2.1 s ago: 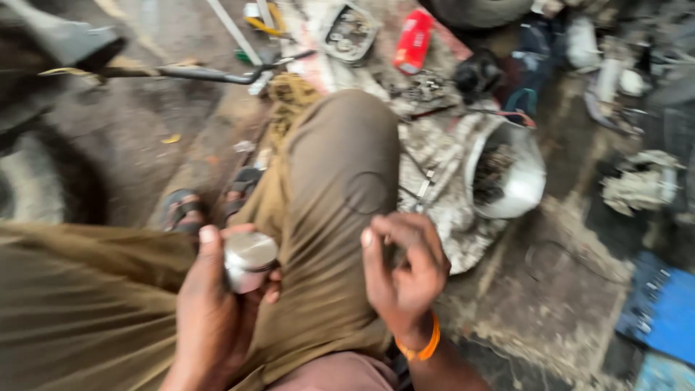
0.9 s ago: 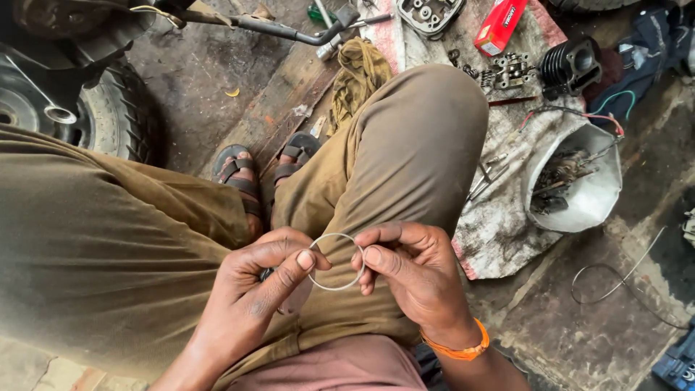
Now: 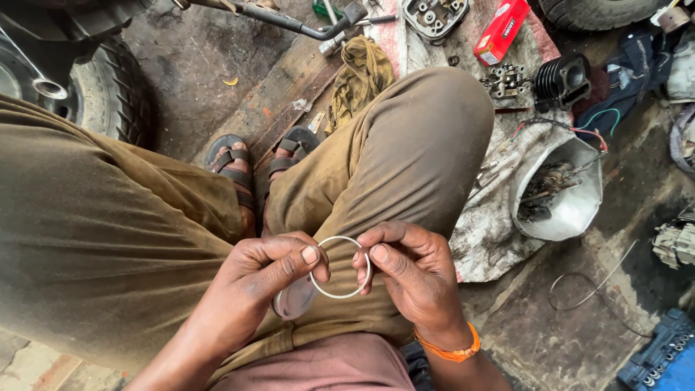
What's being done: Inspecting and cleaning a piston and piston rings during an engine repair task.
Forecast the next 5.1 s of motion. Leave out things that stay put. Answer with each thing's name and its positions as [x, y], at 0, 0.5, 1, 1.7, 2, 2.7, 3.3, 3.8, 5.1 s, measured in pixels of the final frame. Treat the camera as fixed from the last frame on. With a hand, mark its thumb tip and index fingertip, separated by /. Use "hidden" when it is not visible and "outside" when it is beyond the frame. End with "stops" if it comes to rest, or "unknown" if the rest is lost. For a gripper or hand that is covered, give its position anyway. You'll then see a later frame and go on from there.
silver metal piston: [293, 299] [293, 301] [293, 301] [294, 285] [288, 248] [293, 237] [288, 244] [285, 242] [289, 237]
thin metal piston ring: [340, 267] [339, 270] [338, 270] [318, 266] [310, 256] [294, 234] [285, 243] [284, 241] hidden
left hand: [312, 255]/[322, 282] [312, 257]/[321, 286] [311, 257]/[322, 286] [296, 233]/[317, 265] [260, 212]/[303, 215] [265, 230]/[281, 205] [258, 250]/[274, 210] [254, 248]/[273, 210] [243, 215]/[290, 205]
right hand: [382, 251]/[366, 241] [375, 250]/[361, 239] [370, 249]/[357, 239] [351, 262]/[344, 255] [330, 251]/[323, 245] [313, 259]/[318, 245] [306, 268]/[315, 259] [302, 271]/[314, 248] [290, 270]/[311, 257]

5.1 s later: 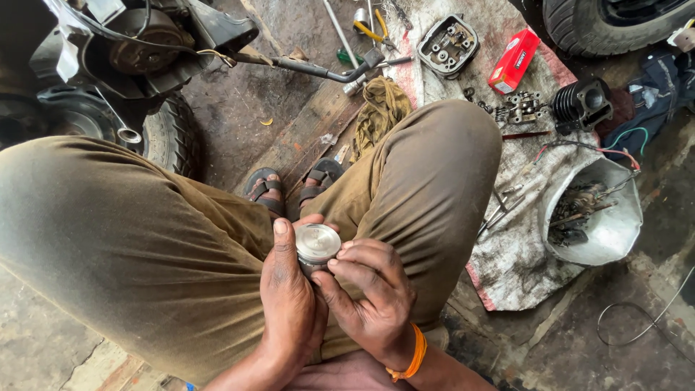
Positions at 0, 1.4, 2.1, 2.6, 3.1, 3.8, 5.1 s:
silver metal piston: [316, 248] [326, 272] [328, 264] [326, 264] [322, 268] [328, 272] [336, 276]
left hand: [276, 228]/[318, 220] [322, 250]/[318, 257] [326, 273]/[323, 245] [324, 283]/[321, 252] [320, 297]/[316, 257] [325, 292]/[319, 246] [333, 307]/[332, 259]
right hand: [316, 277]/[335, 264] [336, 289]/[333, 244] [342, 291]/[337, 239] [340, 282]/[336, 244] [357, 264]/[331, 236] [342, 283]/[332, 252] [359, 293]/[346, 247]

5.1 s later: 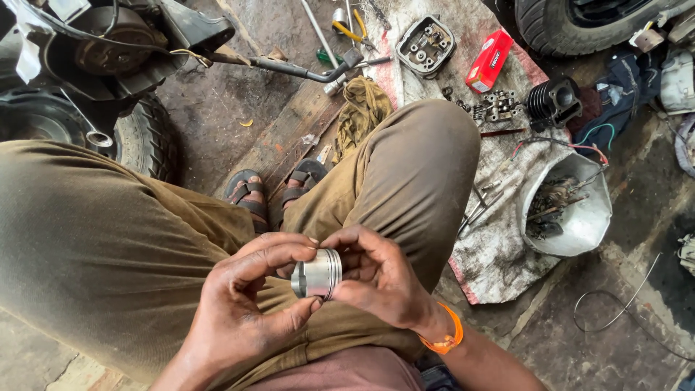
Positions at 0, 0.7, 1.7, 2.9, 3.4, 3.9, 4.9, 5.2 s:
left hand: [315, 306]/[312, 257] [309, 291]/[304, 243] [305, 283]/[301, 240] [301, 277]/[296, 240] [308, 289]/[305, 248] [308, 293]/[304, 246] [309, 298]/[308, 246] [309, 307]/[311, 257]
right hand: [341, 290]/[327, 244] [322, 300]/[326, 247] [322, 303]/[327, 243] [322, 292]/[332, 278] [325, 304]/[327, 251] [331, 291]/[327, 248] [331, 286]/[322, 267] [346, 268]/[318, 271]

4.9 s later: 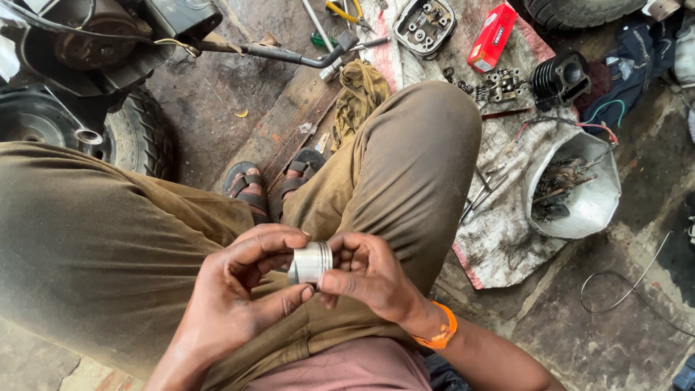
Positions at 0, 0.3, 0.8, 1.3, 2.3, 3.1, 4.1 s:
silver metal piston: [312, 265] [310, 269] [309, 269] [310, 273] [346, 264] [600, 216] hidden
left hand: [305, 293]/[302, 241] [305, 302]/[305, 252] [306, 303]/[306, 249] [304, 305]/[312, 259] [206, 199]/[222, 162] [113, 222]/[87, 186] [221, 366]/outside
right hand: [327, 280]/[318, 262] [342, 262]/[315, 266] [326, 301]/[326, 239] [340, 262]/[314, 249] [362, 303]/[378, 245] [509, 206]/[521, 179] [266, 143]/[243, 126]

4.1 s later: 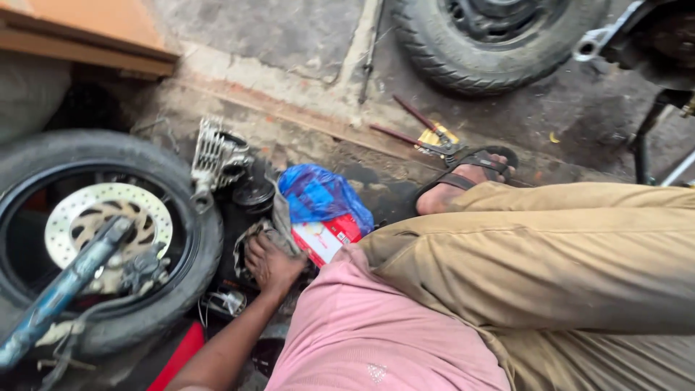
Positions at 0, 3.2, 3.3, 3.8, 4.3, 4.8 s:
blue denim rag: hidden [377, 99] [401, 80] [461, 53] [431, 69] [379, 91]
left hand: [302, 245]/[260, 227] [499, 79]/[510, 51] [573, 64]/[577, 17] [637, 125]/outside outside outside
right hand: [597, 252]/[597, 224] outside outside outside outside outside

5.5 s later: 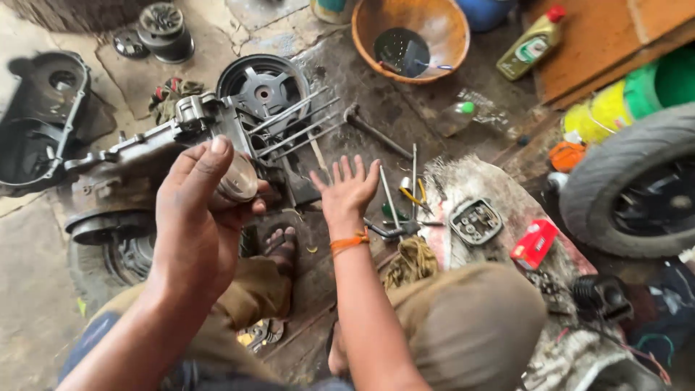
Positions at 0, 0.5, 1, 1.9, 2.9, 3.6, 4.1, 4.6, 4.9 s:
silver metal piston: [230, 180] [206, 195] [214, 206] [207, 198] [249, 154] [299, 178] [310, 165] [282, 206] [247, 252]
blue denim rag: [141, 364] [141, 364] [141, 364] [141, 364] [141, 364] [141, 364] [141, 364] [206, 328] [257, 339]
left hand: [217, 151]/[231, 154] [209, 182]/[206, 173] [225, 195]/[223, 184] [214, 194]/[209, 178] [234, 149]/[250, 128] [308, 208]/[310, 148] [319, 198]/[291, 157] [255, 205]/[278, 205] [247, 278]/[264, 258]
right hand: [376, 162]/[355, 155] [374, 147]/[348, 133] [318, 152]/[345, 131] [358, 152]/[333, 137] [368, 128]/[390, 114] [375, 154]/[374, 139] unknown

